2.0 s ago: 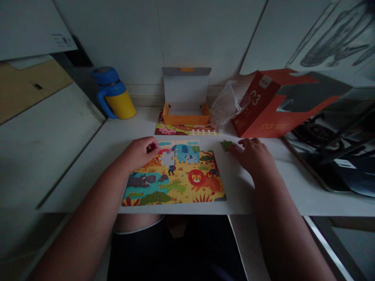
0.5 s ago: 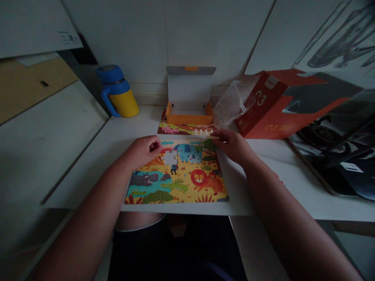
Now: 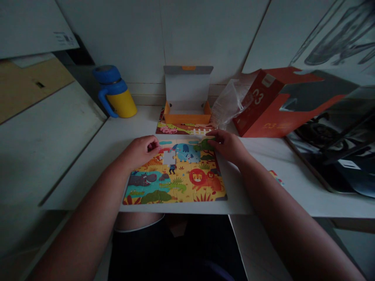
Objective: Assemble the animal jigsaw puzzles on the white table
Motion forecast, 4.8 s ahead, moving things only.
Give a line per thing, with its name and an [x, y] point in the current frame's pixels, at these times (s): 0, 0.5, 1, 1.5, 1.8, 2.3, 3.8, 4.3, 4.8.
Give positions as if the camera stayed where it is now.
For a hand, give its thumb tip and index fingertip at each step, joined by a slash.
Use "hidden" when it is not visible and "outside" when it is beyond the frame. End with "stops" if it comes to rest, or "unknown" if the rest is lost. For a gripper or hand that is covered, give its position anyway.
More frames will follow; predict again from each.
orange-yellow puzzle piece: [275, 177] [275, 177] [275, 177] [269, 176] [265, 175] [203, 157] [162, 159] stops
left hand: [161, 149]/[158, 149] [161, 149]/[158, 149] [162, 149]/[158, 149] [162, 150]/[159, 150] [160, 149]/[159, 150] [160, 149]/[158, 150] [158, 149]/[158, 150] [160, 153]/[161, 154] [177, 212]/[176, 183]

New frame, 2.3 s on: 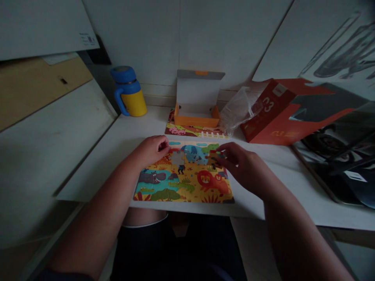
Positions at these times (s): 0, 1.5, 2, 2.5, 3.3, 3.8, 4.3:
green puzzle piece: [214, 147] [214, 147] [214, 147] hidden hidden hidden [157, 179]
orange-yellow puzzle piece: [216, 158] [173, 158] [171, 159] [170, 159] hidden hidden hidden
jungle animal jigsaw puzzle: [185, 174] [185, 174] [182, 172] [186, 171] [160, 170] [136, 162] [130, 165]
left hand: [170, 149]/[167, 149] [168, 149]/[168, 150] [170, 153]/[170, 153] [185, 211]/[185, 182] [136, 188]/[144, 177] [95, 166]/[101, 166] [102, 153]/[108, 151]
right hand: [217, 159]/[217, 152] [178, 164]/[178, 157] [172, 169]/[175, 150] [201, 156]/[202, 146] [191, 166]/[191, 166] [178, 168]/[172, 163] [168, 187]/[168, 182]

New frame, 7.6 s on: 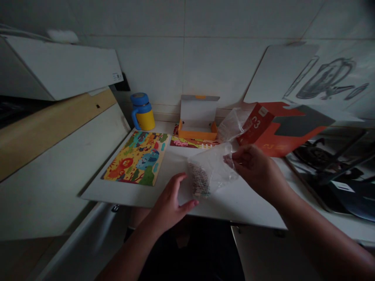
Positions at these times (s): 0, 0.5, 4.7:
stack of puzzle pieces: [200, 180] [200, 180] [196, 172]
left hand: [194, 201]/[187, 177] [195, 198]/[193, 182] [188, 161]/[198, 158]
right hand: [228, 161]/[230, 157] [199, 173]/[194, 168] [199, 161]/[196, 160]

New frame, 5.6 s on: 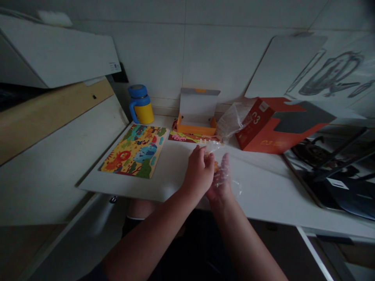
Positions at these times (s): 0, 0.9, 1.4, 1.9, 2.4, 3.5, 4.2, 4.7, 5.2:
clear printed plastic bag: [220, 168] [213, 167] [213, 168] [203, 125] [210, 113] stops
stack of puzzle pieces: [216, 168] [210, 164] [206, 167] [215, 178] [224, 159] [223, 161] [221, 155] [215, 152] [214, 153]
dark red puzzle piece: hidden hidden hidden hidden [198, 168] [198, 171] [189, 160] [198, 164] hidden
orange-backed colorful puzzle piece: hidden hidden hidden hidden [202, 181] [206, 183] [196, 162] [210, 165] hidden
left hand: [212, 155]/[209, 148] [201, 140]/[198, 143] [201, 144]/[200, 146] [183, 111]/[186, 110] [185, 131]/[183, 128] [202, 188]/[206, 180] [193, 161]/[194, 156] [207, 165]/[204, 160] [209, 174]/[212, 173]
right hand: [223, 154]/[207, 151] [215, 156]/[212, 153] [214, 156]/[207, 152] [220, 169]/[214, 163] [232, 153]/[226, 150] [231, 154]/[225, 151] [229, 150]/[223, 147] [222, 147]/[216, 148] [221, 149]/[214, 148]

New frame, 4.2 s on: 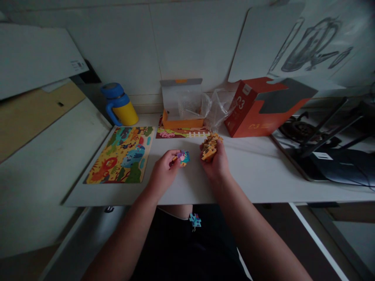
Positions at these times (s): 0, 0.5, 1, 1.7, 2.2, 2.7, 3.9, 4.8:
stack of puzzle pieces: [210, 147] [204, 145] [202, 146] [201, 149] [201, 143] [189, 146] [189, 152] [189, 151]
dark red puzzle piece: [178, 158] [186, 160] hidden hidden hidden hidden hidden hidden
orange-backed colorful puzzle piece: [185, 158] [199, 160] hidden hidden hidden hidden hidden hidden
light blue puzzle piece with orange back: [195, 222] [195, 222] [195, 222] [195, 222] [195, 222] [195, 222] hidden [210, 218]
left hand: [182, 158]/[182, 153] [195, 160]/[193, 156] [198, 169]/[202, 167] [197, 159]/[195, 155] [192, 154]/[188, 152] unknown
right hand: [217, 140]/[211, 138] [210, 139]/[204, 141] [209, 141]/[201, 141] [210, 142]/[198, 142] unknown

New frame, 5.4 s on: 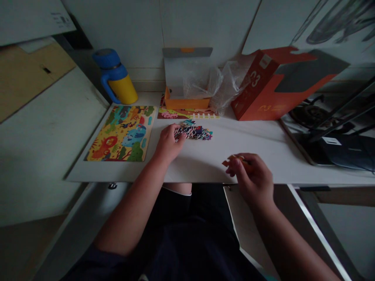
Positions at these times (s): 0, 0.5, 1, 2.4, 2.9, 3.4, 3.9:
light blue puzzle piece with orange back: [232, 162] [223, 151] [222, 152] [236, 148] [238, 148] [241, 150] [241, 150]
left hand: [183, 135]/[181, 128] [180, 131]/[177, 127] [179, 130]/[177, 127] [177, 128]/[174, 125] [176, 128]/[174, 124] [175, 136]/[173, 131] [160, 156]/[161, 144]
right hand: [231, 163]/[231, 160] [225, 149]/[224, 149] [226, 149]/[225, 150] [231, 149]/[234, 144] stops

